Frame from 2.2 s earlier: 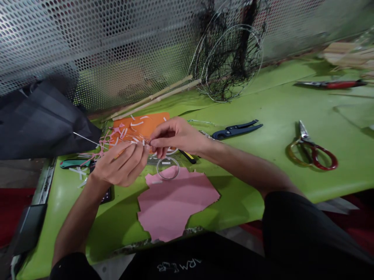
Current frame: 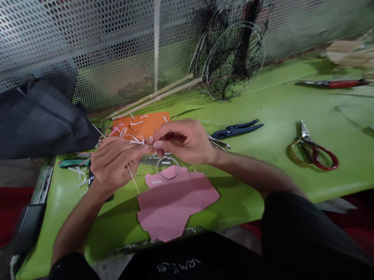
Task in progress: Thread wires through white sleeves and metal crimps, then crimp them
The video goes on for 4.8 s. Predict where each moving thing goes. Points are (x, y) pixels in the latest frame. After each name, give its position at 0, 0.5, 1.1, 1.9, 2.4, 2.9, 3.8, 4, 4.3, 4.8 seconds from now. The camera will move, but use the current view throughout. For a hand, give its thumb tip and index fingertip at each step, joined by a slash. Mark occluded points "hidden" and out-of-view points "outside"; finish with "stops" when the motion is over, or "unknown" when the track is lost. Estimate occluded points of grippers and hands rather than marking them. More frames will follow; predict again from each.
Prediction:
left hand: (142, 150)/(148, 149) (139, 144)/(146, 145) (150, 143)/(149, 147) (147, 157)/(151, 154) (143, 163)/(158, 162) (142, 148)/(148, 149) (145, 149)/(151, 150) (149, 149)/(152, 149) (159, 153)/(155, 157) (141, 159)/(147, 161)
right hand: (152, 146)/(154, 148) (151, 146)/(152, 142) (154, 146)/(155, 146) (157, 144)/(156, 146) (157, 153)/(156, 150) (155, 146)/(157, 148) (155, 147)/(157, 149) (158, 146)/(156, 150) (164, 154)/(157, 160) (156, 145)/(158, 149)

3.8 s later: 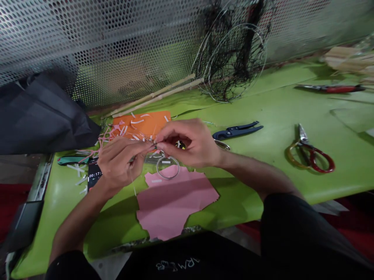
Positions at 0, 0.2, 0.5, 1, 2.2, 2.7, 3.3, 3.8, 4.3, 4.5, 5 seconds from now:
thin wire with white sleeves and metal crimp: (155, 144) (155, 145) (158, 148) (152, 146) (155, 142) (151, 139) (153, 140) (156, 140) (149, 135) (151, 137) (153, 138)
left hand: (147, 147)/(153, 148) (151, 147)/(154, 148) (161, 151)/(157, 155) (142, 157)/(149, 160) (148, 142)/(152, 144) (146, 144)/(148, 145) (150, 147)/(152, 149) (153, 147)/(154, 150) (141, 141)/(149, 142) (139, 140)/(149, 141) (147, 140)/(151, 142)
right hand: (157, 145)/(160, 147) (160, 145)/(158, 148) (166, 153)/(158, 158) (158, 143)/(160, 147) (156, 143)/(157, 143) (161, 137)/(157, 138) (159, 142)/(162, 146) (163, 140)/(166, 146) (161, 140)/(156, 141) (154, 140)/(154, 140) (154, 140)/(156, 142)

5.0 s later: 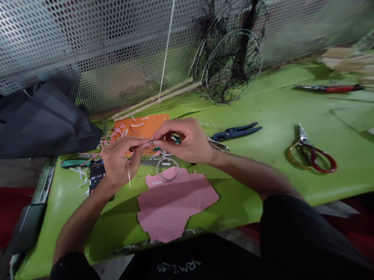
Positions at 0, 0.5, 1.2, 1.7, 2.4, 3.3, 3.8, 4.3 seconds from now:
right hand: (153, 143)/(155, 144) (151, 141)/(152, 141) (152, 138)/(149, 137) (155, 134)/(153, 136) (154, 141)/(154, 143) (155, 135)/(162, 135) (151, 139)/(160, 139) (152, 135)/(160, 137)

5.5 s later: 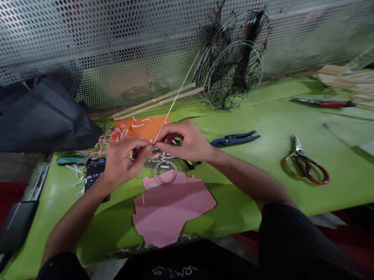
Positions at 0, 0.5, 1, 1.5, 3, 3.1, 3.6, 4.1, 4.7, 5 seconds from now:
left hand: (150, 147)/(151, 150) (152, 145)/(154, 148) (150, 147)/(152, 153) (152, 147)/(152, 155) (153, 149)/(152, 154) (152, 149)/(152, 155) (155, 150)/(152, 161) (156, 149)/(152, 161) (147, 142)/(144, 152) (146, 141)/(144, 149)
right hand: (155, 147)/(156, 147) (153, 146)/(157, 145) (156, 148)/(157, 148) (155, 149)/(158, 149) (155, 150)/(158, 149) (156, 150)/(158, 149) (159, 151)/(159, 155) (159, 153)/(159, 155) (156, 143)/(157, 146) (163, 132)/(162, 138)

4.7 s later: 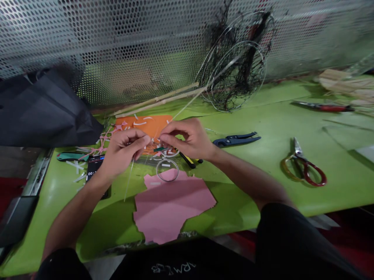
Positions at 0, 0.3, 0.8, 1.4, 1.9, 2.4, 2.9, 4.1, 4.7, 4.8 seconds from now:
thin wire with white sleeves and metal crimp: (154, 139) (156, 137) (142, 139) (145, 139) (148, 144) (151, 146) (153, 148) (157, 149) (163, 154) (163, 154)
yellow and black crimping pliers: (185, 156) (185, 156) (186, 148) (183, 140) (196, 133) (190, 139) (185, 145) (186, 152) (181, 157) (182, 157)
left hand: (150, 139)/(147, 149) (149, 138)/(147, 146) (142, 143)/(141, 141) (145, 144)/(144, 141) (149, 146)/(147, 145) (151, 148)/(151, 148) (152, 150)/(151, 150) (156, 150)/(156, 153) (163, 155)/(162, 158) (164, 156)/(163, 158)
right hand: (159, 140)/(160, 143) (167, 129)/(165, 136) (182, 146)/(183, 144) (191, 146)/(188, 137) (186, 143)/(194, 153) unknown

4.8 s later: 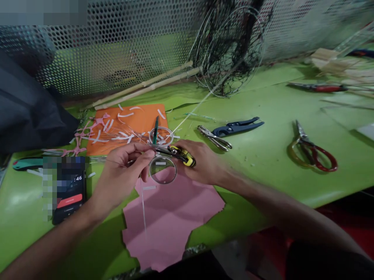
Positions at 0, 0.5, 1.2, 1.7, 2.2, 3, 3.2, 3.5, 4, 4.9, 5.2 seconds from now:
thin wire with white sleeves and metal crimp: (154, 151) (156, 149) (156, 147) (154, 146) (154, 146) (154, 142) (155, 142) (155, 142) (156, 143) (159, 145) (159, 144)
yellow and black crimping pliers: (178, 153) (177, 152) (176, 151) (174, 150) (174, 148) (173, 148) (173, 148) (171, 148) (171, 148) (174, 150) (174, 149)
left hand: (155, 154)/(154, 156) (154, 151)/(154, 157) (154, 149)/(154, 156) (152, 148)/(153, 155) (152, 148)/(153, 155) (153, 143)/(153, 150) (154, 143)/(152, 149) (155, 143)/(151, 148) (157, 143)/(151, 149) (158, 146)/(155, 151) (161, 145)/(155, 150)
right hand: (177, 162)/(171, 154) (176, 161)/(173, 158) (173, 158)/(175, 160) (171, 156)/(172, 156) (173, 155)/(172, 153) (172, 155)/(171, 152) (172, 156)/(171, 153) (173, 156)/(173, 152) (174, 158)/(173, 152) (176, 159)/(174, 156) (174, 157)/(172, 153)

